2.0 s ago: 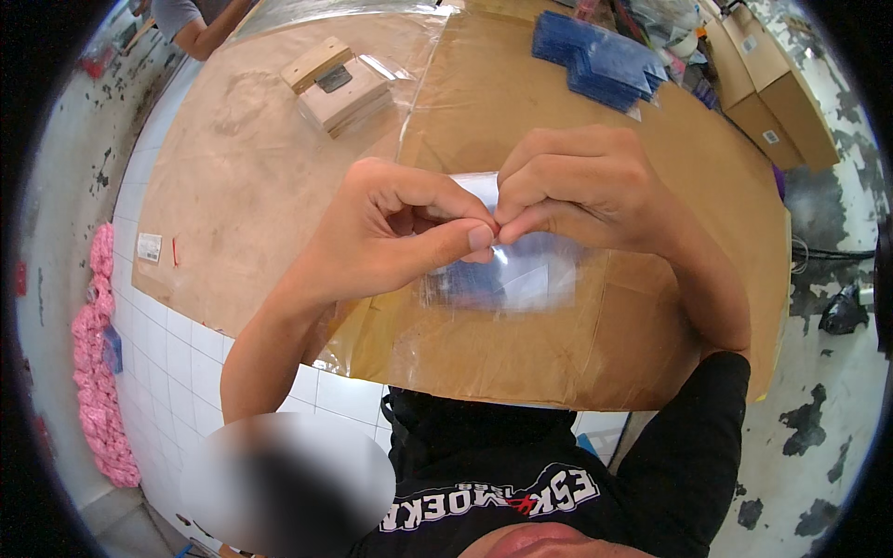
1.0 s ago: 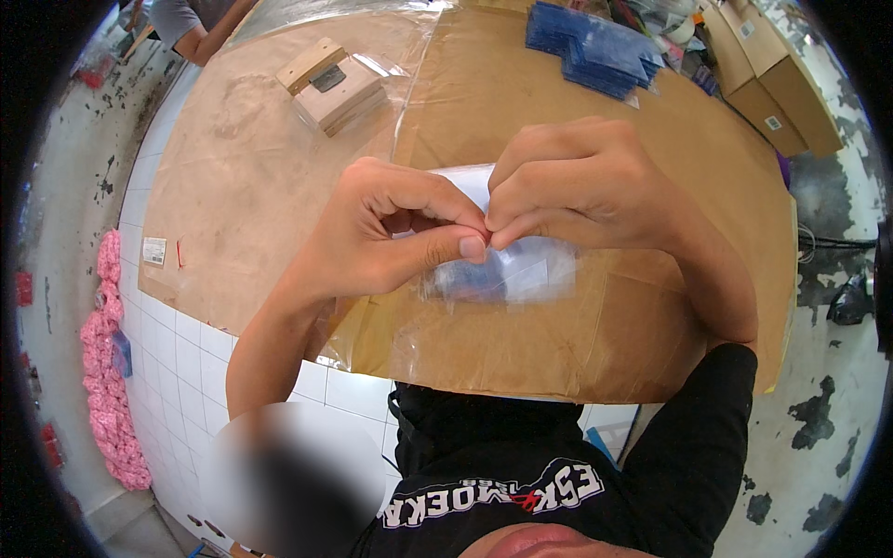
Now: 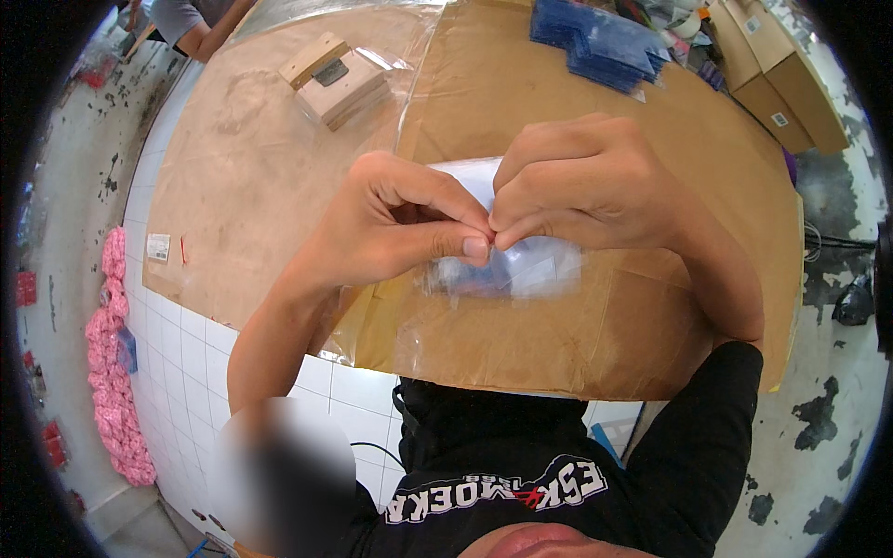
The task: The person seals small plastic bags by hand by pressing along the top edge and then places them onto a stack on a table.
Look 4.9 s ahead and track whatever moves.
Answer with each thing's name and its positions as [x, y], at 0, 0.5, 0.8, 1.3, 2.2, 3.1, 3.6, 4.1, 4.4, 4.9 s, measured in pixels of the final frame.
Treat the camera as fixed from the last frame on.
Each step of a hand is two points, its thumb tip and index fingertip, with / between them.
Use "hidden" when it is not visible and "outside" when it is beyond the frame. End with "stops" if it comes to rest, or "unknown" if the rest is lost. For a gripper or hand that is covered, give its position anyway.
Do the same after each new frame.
clear plastic sheet: [505, 257] [507, 249] [496, 233] [497, 199] [719, 70] [595, 125] [474, 150] [472, 103] [500, 112] [510, 157]
left hand: [482, 252]/[478, 243] [482, 219]/[488, 215] [465, 189]/[473, 188] [436, 145]/[444, 165] [414, 189]/[411, 180] [434, 183]/[429, 141] [416, 119]/[417, 127] [366, 62]/[385, 74] [447, 83]/[445, 79] [478, 134]/[477, 113]
right hand: [509, 245]/[509, 223] [506, 218]/[511, 199] [502, 194]/[492, 178] [504, 143]/[505, 132] [717, 5]/[711, 9] [548, 56]/[548, 53] [511, 114]/[505, 93] [547, 53]/[540, 53] [559, 74]/[553, 77] [543, 135]/[543, 93]

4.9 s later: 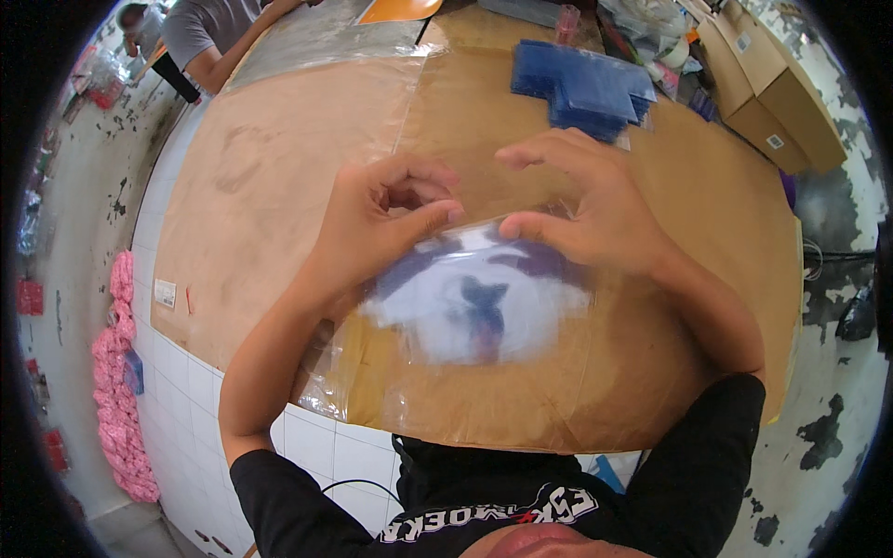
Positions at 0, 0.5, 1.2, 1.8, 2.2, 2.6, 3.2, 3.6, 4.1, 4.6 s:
clear plastic sheet: [481, 230] [516, 189] [504, 174] [492, 188] [462, 158] [477, 171] [503, 223] [499, 194] [502, 198] [504, 243]
left hand: [449, 208]/[449, 184] [443, 210]/[440, 182] [422, 194]/[425, 168] [433, 195]/[434, 171] [383, 161]/[386, 144] [403, 173]/[404, 154] [462, 227]/[474, 208] [422, 178]/[445, 186] [435, 189]/[442, 221] [472, 225]/[472, 208]
right hand: [513, 206]/[513, 161] [563, 118]/[555, 125] [607, 78]/[548, 91] [523, 188]/[492, 195] [511, 192]/[495, 194] [505, 207]/[493, 214] [517, 214]/[512, 181] [555, 143]/[547, 152] [561, 136]/[549, 143] [527, 189]/[521, 197]

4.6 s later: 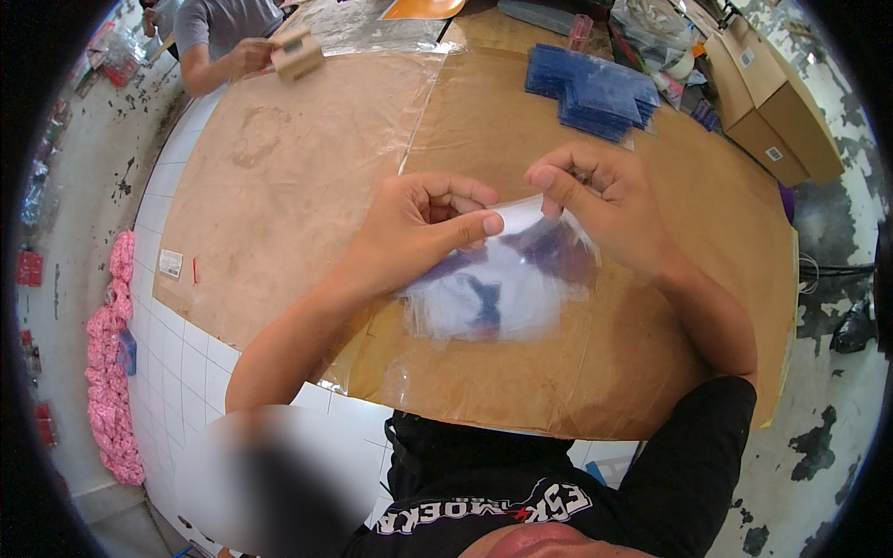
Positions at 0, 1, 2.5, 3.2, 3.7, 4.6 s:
clear plastic sheet: [516, 223] [375, 163] [361, 153] [361, 153] [360, 147] hidden
left hand: [488, 203]/[487, 192] [330, 148]/[329, 171] [312, 145]/[318, 158] [310, 146]/[319, 157] [302, 139]/[314, 153] [297, 152]/[289, 145]
right hand: [541, 174]/[534, 182] [394, 115]/[411, 122] [377, 102]/[383, 95] [377, 103]/[383, 94] [381, 89]/[386, 91] [490, 231]/[476, 179]

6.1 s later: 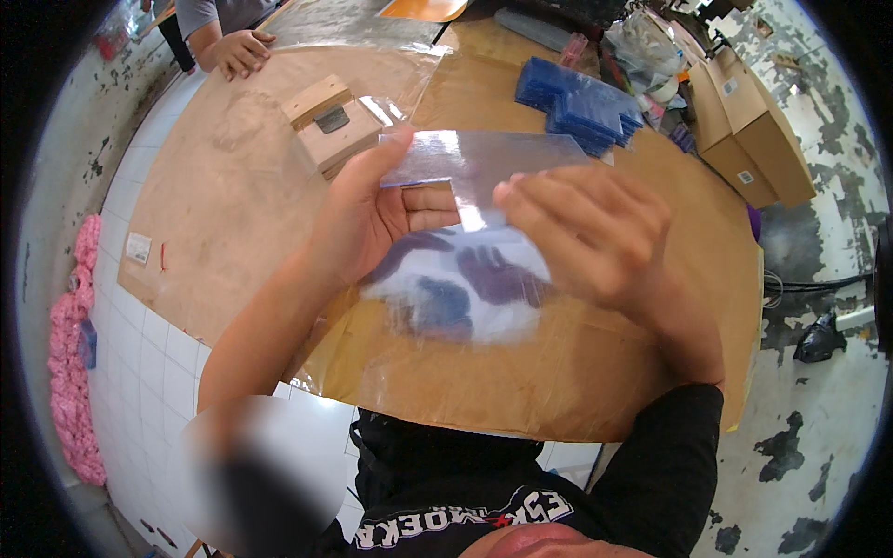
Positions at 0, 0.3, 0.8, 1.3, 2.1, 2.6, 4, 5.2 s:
small bunch of translucent plastic sheets: [481, 167] [502, 263] [506, 299] [508, 300] [508, 298] [509, 301] [516, 331] [535, 426]
clear plastic sheet: hidden hidden hidden hidden hidden hidden [486, 290] [474, 264]
left hand: [420, 135]/[458, 151] [484, 218]/[499, 214] [504, 271]/[509, 260] [499, 274]/[506, 260] [489, 294]/[515, 240] [489, 295]/[512, 240] [482, 309]/[478, 240] [503, 424]/[519, 385]
right hand: [530, 216]/[528, 195] [519, 229]/[521, 199] [517, 247]/[512, 234] [516, 263]/[514, 241] [504, 272]/[514, 261] [507, 273]/[515, 264] [500, 315]/[503, 298] [459, 234]/[439, 229]

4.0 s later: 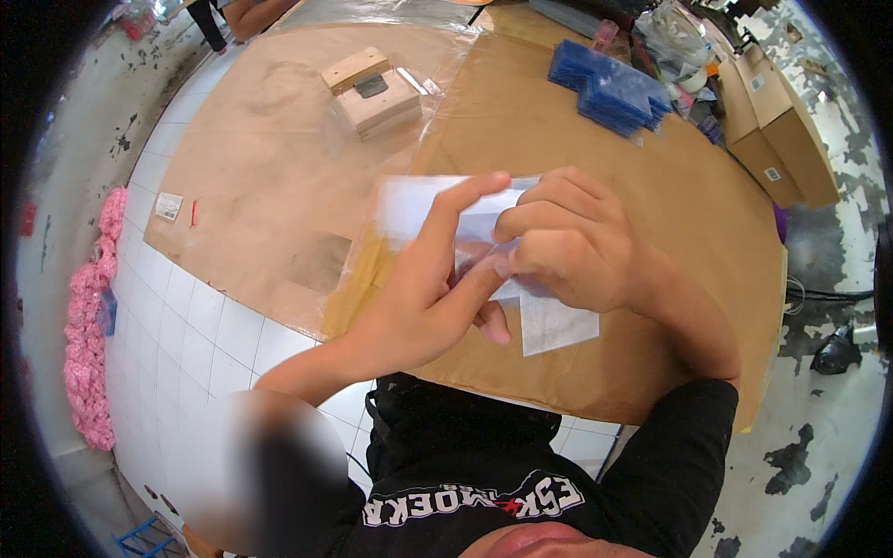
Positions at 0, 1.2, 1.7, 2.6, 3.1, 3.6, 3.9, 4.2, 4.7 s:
small bunch of translucent plastic sheets: [537, 286] [551, 394] [510, 327] [508, 340] [510, 339] [510, 342] [515, 343] [503, 333] [461, 313]
clear plastic sheet: [509, 244] [499, 227] hidden hidden hidden hidden hidden hidden hidden
left hand: [505, 261]/[503, 198] [519, 390]/[538, 351] [482, 321]/[487, 286] [487, 320]/[493, 297] [493, 322]/[491, 284] [492, 321]/[492, 279] [495, 332]/[495, 291] [490, 324]/[465, 260] [446, 322]/[437, 305]
right hand: [522, 271]/[525, 250] [486, 197]/[467, 191] [497, 281]/[485, 261] [501, 304]/[504, 289] [511, 308]/[500, 284] [512, 307]/[504, 285] [513, 307]/[510, 281] [514, 326]/[517, 303] [542, 290]/[546, 275]

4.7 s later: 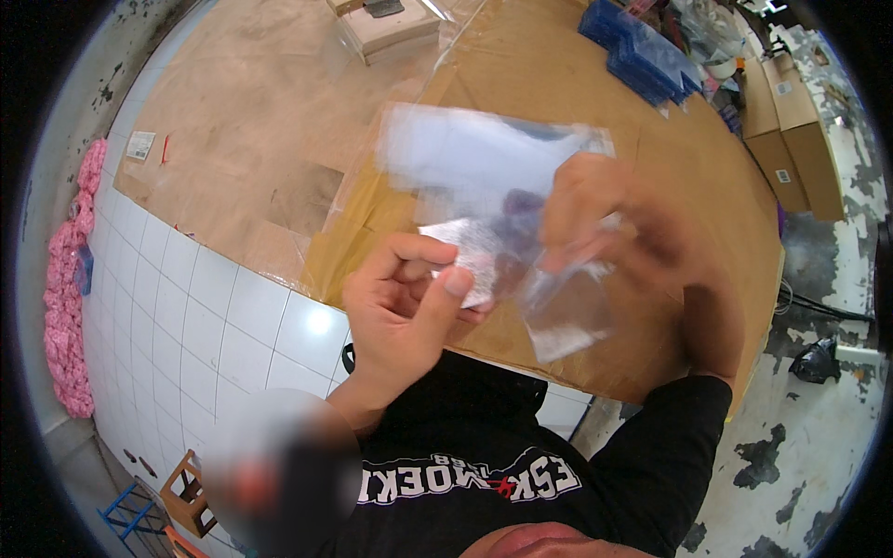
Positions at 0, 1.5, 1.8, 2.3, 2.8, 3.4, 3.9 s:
small bunch of translucent plastic sheets: [481, 265] [550, 296] [545, 301] [545, 308] stops
left hand: [462, 274]/[452, 252] [512, 292]/[520, 255] [508, 286]/[515, 257] [510, 286]/[515, 255] [511, 295]/[516, 252] [511, 290]/[509, 249] [504, 290]/[508, 249]
right hand: [592, 249]/[599, 232] [543, 244]/[537, 221] [543, 259]/[544, 245] [540, 266]/[550, 251] [542, 276]/[546, 249] [539, 272]/[535, 241] [552, 278]/[539, 245]

